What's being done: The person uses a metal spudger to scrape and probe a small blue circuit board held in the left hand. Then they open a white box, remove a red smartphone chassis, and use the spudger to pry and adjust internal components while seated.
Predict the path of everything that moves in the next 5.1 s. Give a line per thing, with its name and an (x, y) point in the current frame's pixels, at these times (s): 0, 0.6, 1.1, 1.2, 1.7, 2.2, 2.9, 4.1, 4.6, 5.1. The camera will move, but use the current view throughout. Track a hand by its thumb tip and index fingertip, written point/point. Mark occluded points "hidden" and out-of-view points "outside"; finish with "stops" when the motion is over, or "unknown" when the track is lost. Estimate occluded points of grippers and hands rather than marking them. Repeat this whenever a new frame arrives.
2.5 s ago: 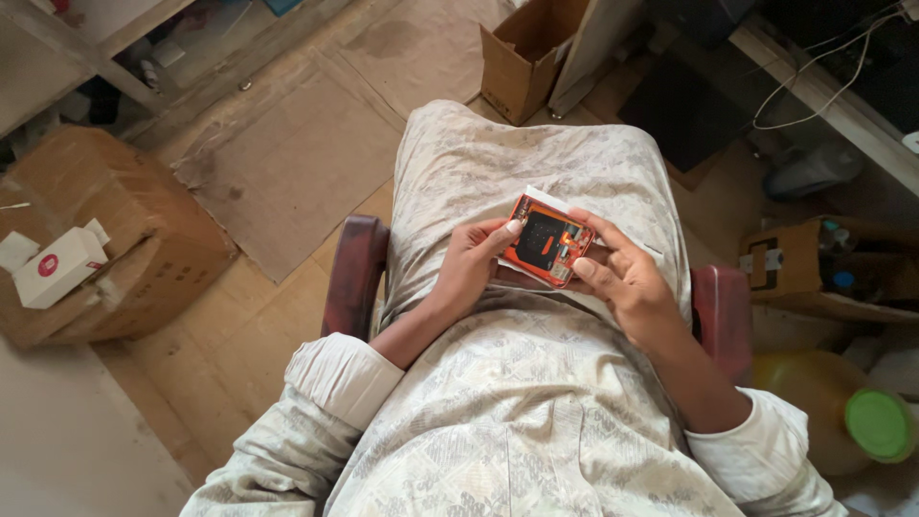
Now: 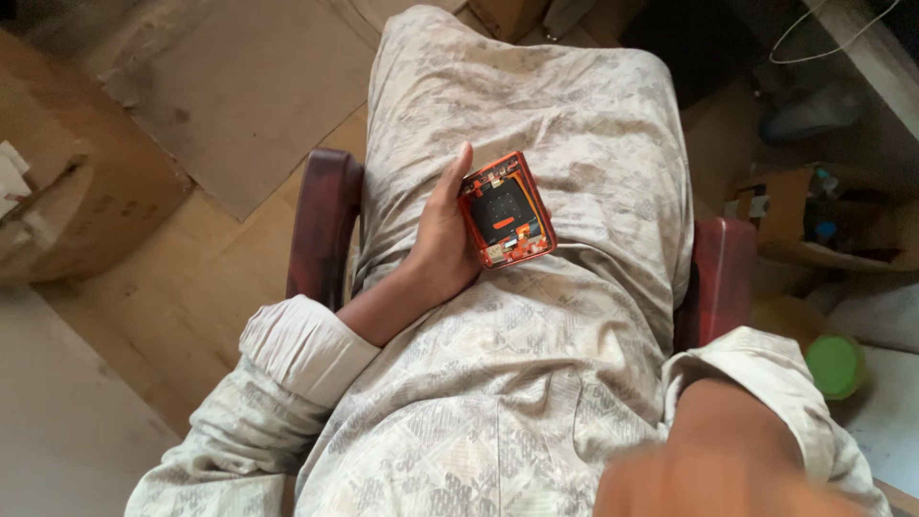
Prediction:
red foldable smartphone chassis: (507, 211) (516, 195) (513, 210) (510, 214) (518, 223) (525, 220) (481, 229) (478, 226) (500, 226) (514, 221)
left hand: (460, 149)/(519, 177) (453, 144)/(522, 161) (444, 142)/(544, 131) (438, 135)/(557, 141) (456, 144)/(569, 160) (483, 152)/(568, 184) (441, 152)/(527, 189) (441, 151)/(524, 186) (455, 152)/(540, 186) (446, 140)/(555, 175)
right hand: outside (558, 226)/(560, 210) (526, 275)/(537, 252) (541, 260)/(553, 246) (534, 262)/(538, 247) (515, 276)/(522, 260) (900, 209)/(902, 230) outside unknown

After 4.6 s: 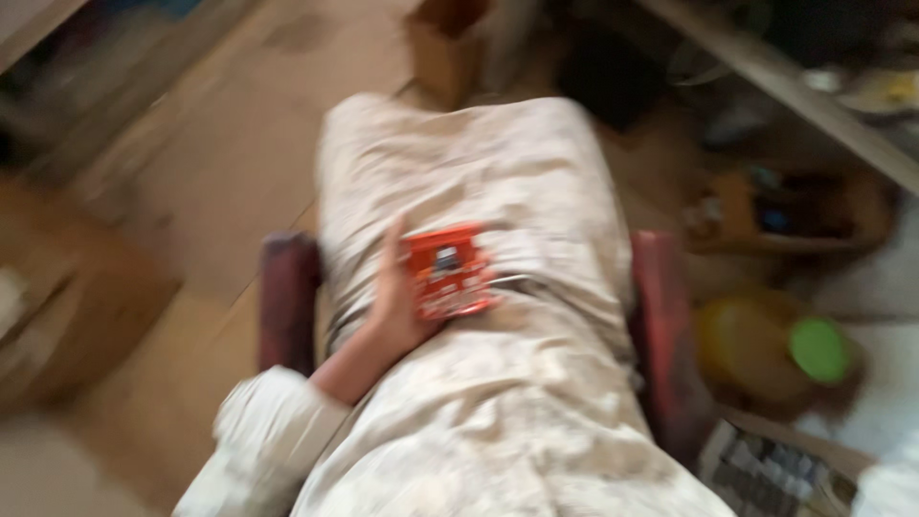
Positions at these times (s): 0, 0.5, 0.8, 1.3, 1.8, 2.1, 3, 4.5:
red foldable smartphone chassis: (448, 271) (458, 265) (461, 267) (465, 274) (466, 278) (466, 280) (495, 286) (501, 329)
flat metal spudger: hidden hidden hidden (489, 280) (498, 282) (498, 284) (543, 292) (593, 392)
left hand: (394, 214)/(478, 230) (384, 205)/(486, 219) (387, 210)/(480, 222) (396, 212)/(489, 234) (402, 212)/(497, 234) (407, 210)/(502, 234) (438, 227)/(496, 236) (426, 292)/(515, 263)

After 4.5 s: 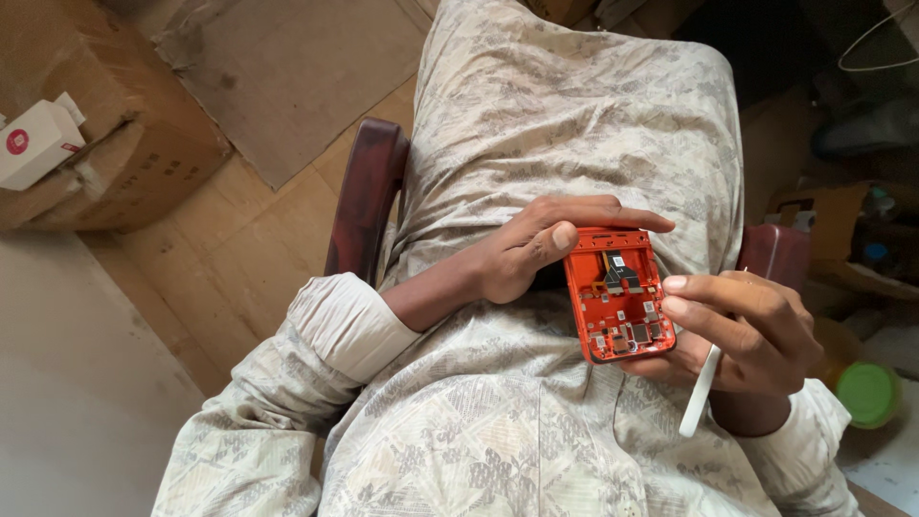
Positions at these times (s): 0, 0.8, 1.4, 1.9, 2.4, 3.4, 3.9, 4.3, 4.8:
red foldable smartphone chassis: (617, 293) (609, 305) (618, 258) (607, 195) (592, 187) (583, 198) (590, 207) (589, 211) (591, 219)
flat metal spudger: (701, 388) (692, 403) (810, 310) (779, 175) (745, 195) (684, 231) (661, 257) (645, 275) (635, 284)
left hand: (568, 231)/(654, 225) (558, 261)/(652, 221) (572, 255)/(640, 244) (577, 204)/(632, 211) (558, 184)/(600, 202) (564, 188)/(618, 187) (557, 215)/(633, 198) (561, 214)/(591, 217) (562, 218)/(584, 219)
right hand: (622, 360)/(678, 302) (612, 372)/(668, 316) (723, 273)/(741, 210) (696, 154)/(696, 142) (616, 212)/(659, 143) (651, 191)/(645, 141) (695, 189)/(674, 137) (606, 268)/(587, 188) (596, 283)/(581, 192)

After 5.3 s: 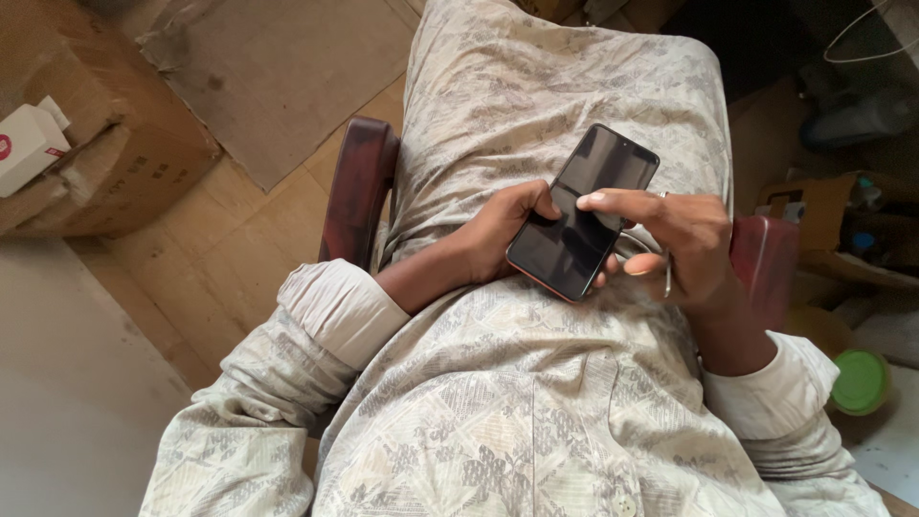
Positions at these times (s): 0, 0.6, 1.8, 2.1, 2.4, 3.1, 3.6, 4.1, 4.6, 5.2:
red foldable smartphone chassis: (582, 213) (579, 198) (580, 200) (582, 194) (584, 192) (581, 198) (586, 191) (581, 196) (589, 213) (586, 206)
flat metal spudger: (668, 276) (745, 196) (709, 188) (696, 188) (688, 188) (686, 179) (682, 185) (706, 160) (729, 136) (751, 148)
left hand: (551, 207)/(590, 221) (546, 197)/(625, 188) (543, 198)/(626, 207) (547, 201)/(616, 201) (566, 185)/(612, 199) (545, 178)/(610, 191) (574, 188)/(610, 202) (559, 197)/(616, 197) (567, 216)/(627, 220) (561, 173)/(640, 215)
right hand: (628, 272)/(597, 198) (693, 164)/(669, 180) (644, 178)/(647, 193) (642, 173)/(641, 186) (639, 173)/(638, 189) (642, 182)/(633, 195) (618, 194)/(628, 192) (641, 162)/(645, 161) (675, 147)/(665, 161) (690, 148)/(681, 171)

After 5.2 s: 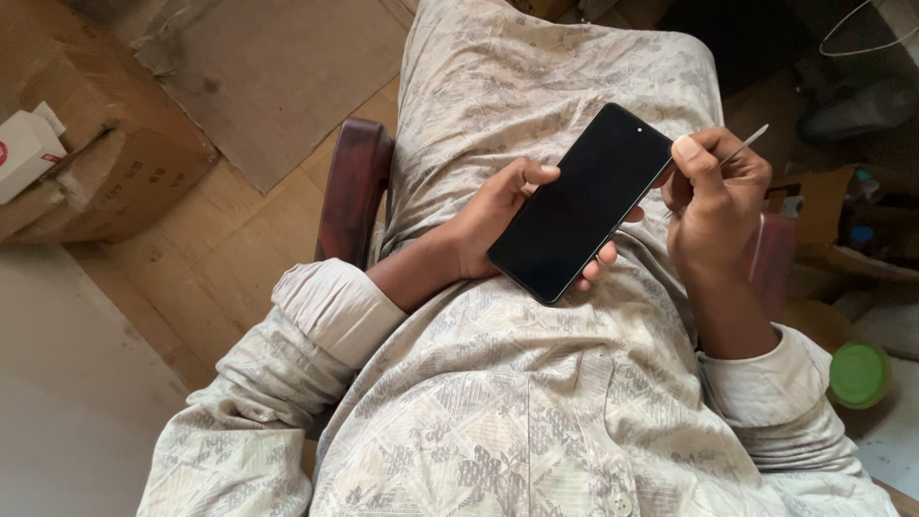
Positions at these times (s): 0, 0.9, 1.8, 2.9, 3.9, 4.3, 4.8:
red foldable smartphone chassis: (582, 204) (561, 158) (589, 168) (602, 197) (610, 208) (622, 214) (619, 218)
flat metal spudger: (745, 144) (652, 210) (691, 199) hidden (715, 193) (734, 211) (743, 202)
left hand: (555, 171)/(635, 213) (562, 162)/(559, 130) (569, 176)/(591, 150) (573, 197)/(594, 179) (583, 204)/(615, 168) (590, 223)/(619, 207) (558, 204)/(605, 205)
right hand: (684, 145)/(675, 168) (599, 209)/(593, 194) (636, 207)/(624, 204) (709, 393)/(705, 371) (667, 193)/(640, 189) (681, 204)/(658, 200) (693, 193)/(670, 222)

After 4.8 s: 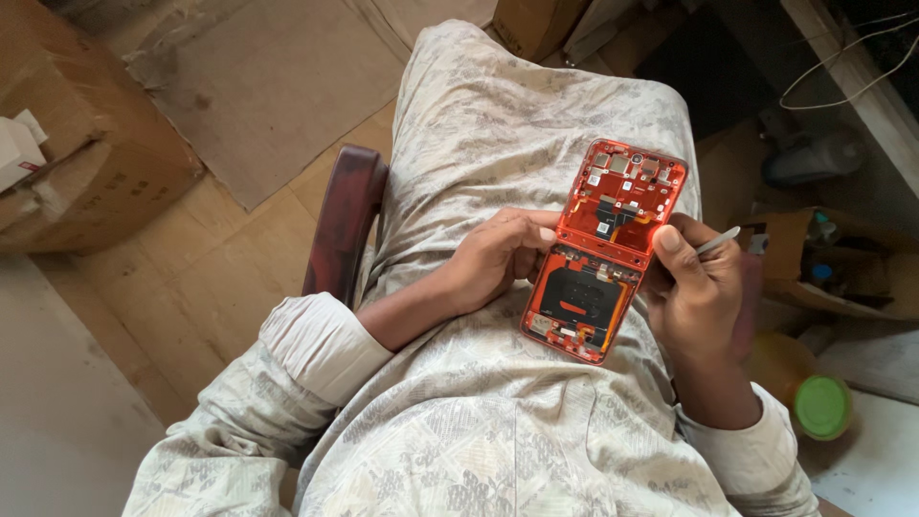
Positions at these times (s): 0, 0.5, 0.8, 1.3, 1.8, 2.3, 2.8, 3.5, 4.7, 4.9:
flat metal spudger: (717, 241) (725, 244) (721, 235) (722, 246) (720, 247) (705, 245) (698, 244) (690, 224) (703, 238) (689, 245)
left hand: (546, 235)/(590, 238) (554, 242)/(591, 245) (568, 252)/(603, 260) (560, 231)/(597, 251) (557, 220)/(590, 248) (542, 200)/(581, 245) (540, 189)/(576, 237) (549, 209)/(577, 240) (554, 221)/(581, 243) (547, 214)/(570, 240)
right hand: (671, 231)/(650, 256) (680, 236)/(647, 238) (680, 231)/(647, 215) (673, 231)/(652, 203) (672, 230)/(642, 207) (658, 229)/(623, 221) (649, 235)/(614, 215) (648, 212)/(610, 205) (658, 223)/(619, 212) (641, 228)/(608, 213)

